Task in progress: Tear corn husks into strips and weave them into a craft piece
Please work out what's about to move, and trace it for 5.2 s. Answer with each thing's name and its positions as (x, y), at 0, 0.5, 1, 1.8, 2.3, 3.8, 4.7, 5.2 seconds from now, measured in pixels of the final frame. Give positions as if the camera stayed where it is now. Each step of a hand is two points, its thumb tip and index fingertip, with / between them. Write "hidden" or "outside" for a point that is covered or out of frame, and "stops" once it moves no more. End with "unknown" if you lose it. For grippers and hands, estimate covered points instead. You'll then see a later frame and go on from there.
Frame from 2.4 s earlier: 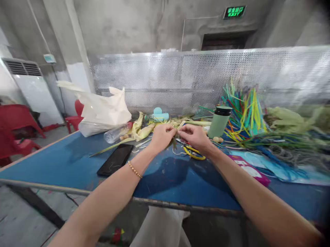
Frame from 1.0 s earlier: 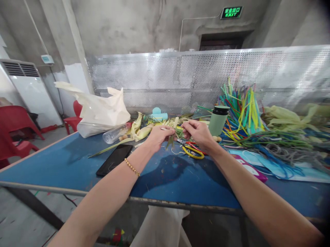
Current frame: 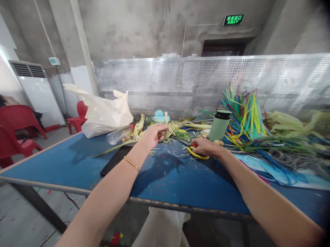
scissors with yellow and red handles: (192, 148) (194, 135) (185, 138) (183, 137) (184, 137) (184, 134) stops
small woven corn husk piece: (166, 128) (159, 126) (161, 127) (163, 127) (164, 129) (165, 125) stops
left hand: (168, 126)/(167, 127) (160, 122)/(160, 123) (163, 123)/(161, 124) (165, 127)/(163, 127) (168, 128)/(167, 127) (168, 128)/(167, 129) (169, 126)/(168, 125) (169, 126)/(168, 126)
right hand: (194, 150)/(193, 148) (186, 135)/(190, 131) (178, 141)/(179, 136) (177, 142)/(179, 131) (178, 141)/(179, 130) (182, 139)/(182, 129) stops

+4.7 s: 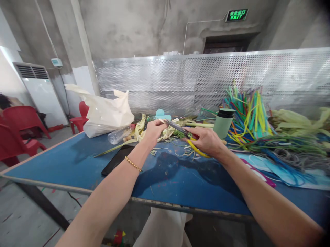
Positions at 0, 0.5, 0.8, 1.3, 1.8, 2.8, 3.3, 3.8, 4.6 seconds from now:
scissors with yellow and red handles: (188, 134) (188, 134) (205, 122) (193, 128) (197, 126) (193, 138) (192, 137) (193, 137) (194, 147)
small woven corn husk piece: (166, 124) (166, 124) (167, 124) (178, 136) (181, 136) (171, 129) stops
left hand: (170, 126)/(169, 125) (170, 125)/(169, 125) (170, 125)/(168, 125) (187, 137)/(182, 136) (189, 140)/(186, 139) (174, 131)/(173, 129) stops
right hand: (184, 138)/(182, 129) (184, 138)/(182, 129) (196, 124)/(200, 122) (183, 132)/(184, 122) (187, 132)/(185, 121) (185, 142)/(182, 139) (185, 141)/(183, 140) (184, 139)/(183, 140) (201, 150)/(193, 148)

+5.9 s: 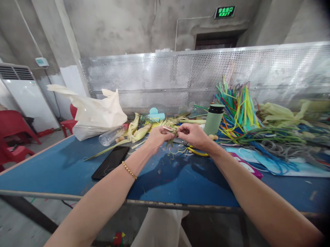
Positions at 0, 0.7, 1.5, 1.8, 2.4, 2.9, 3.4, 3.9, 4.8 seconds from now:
small woven corn husk piece: (173, 134) (173, 134) (174, 137) (174, 138) (172, 135) (171, 136) (171, 135) (173, 137) (154, 127)
left hand: (178, 137)/(174, 132) (177, 137)/(174, 129) (175, 134)/(171, 134) (175, 134)/(172, 134) (174, 131)/(172, 131) (173, 129)/(169, 132) (173, 130)/(169, 134) (174, 133)/(171, 135) (159, 122)/(157, 123)
right hand: (179, 135)/(179, 136) (179, 134)/(179, 134) (177, 133)/(177, 135) (178, 134)/(177, 134) (173, 134)/(183, 139) (172, 134)/(177, 141) (178, 132)/(175, 132) (177, 133)/(176, 134) (206, 151)/(196, 147)

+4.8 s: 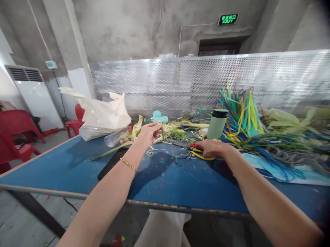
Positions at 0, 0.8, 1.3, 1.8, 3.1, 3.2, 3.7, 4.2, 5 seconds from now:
scissors with yellow and red handles: (192, 148) (190, 144) (189, 137) (185, 139) (184, 139) (184, 139) (184, 139) (184, 138) (190, 132)
small woven corn husk piece: (158, 130) (158, 130) (153, 127) (162, 129) (163, 130) (163, 130) (163, 130) (163, 130) (171, 140)
left hand: (163, 125)/(161, 126) (162, 124)/(160, 126) (153, 121)/(150, 122) (163, 124)/(160, 125) (163, 126)/(161, 126) (164, 126)/(161, 127) (164, 126)/(161, 127) (164, 126)/(161, 126) (176, 140)/(173, 141)
right hand: (209, 155)/(199, 151) (190, 147)/(189, 141) (184, 139)/(185, 143) (180, 138)/(182, 143) (178, 139)/(182, 145) (178, 138)/(181, 144) (176, 140)/(179, 143) (176, 140)/(180, 144) (182, 132)/(184, 135)

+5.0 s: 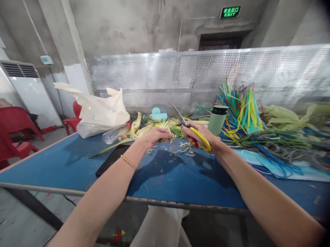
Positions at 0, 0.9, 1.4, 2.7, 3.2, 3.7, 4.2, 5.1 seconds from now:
scissors with yellow and red handles: (190, 129) (188, 138) (184, 139) (183, 139) (189, 145) (191, 149) stops
small woven corn husk piece: (170, 137) (161, 128) (163, 131) (163, 131) (164, 133) (175, 135) (176, 137) (176, 138)
left hand: (175, 137)/(172, 138) (163, 131)/(163, 129) (166, 135)/(167, 133) (165, 136)/(166, 134) (166, 131)/(165, 129) (177, 135)/(173, 128) (178, 134)/(176, 135) (179, 136)/(176, 134)
right hand: (181, 129)/(183, 132) (180, 141)/(182, 140) (176, 143)/(181, 145) (174, 141)/(177, 142) (191, 147)/(191, 144) (182, 129)/(179, 132) (179, 132)/(178, 134) (180, 135)/(178, 135)

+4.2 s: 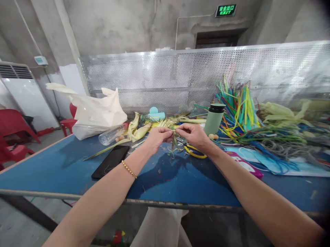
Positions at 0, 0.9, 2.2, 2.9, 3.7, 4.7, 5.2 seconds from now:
right hand: (177, 131)/(176, 133) (177, 134)/(176, 135) (176, 134)/(176, 134) (173, 132)/(175, 134) (176, 135)/(176, 138) (176, 134)/(176, 136) (177, 138)/(177, 139)

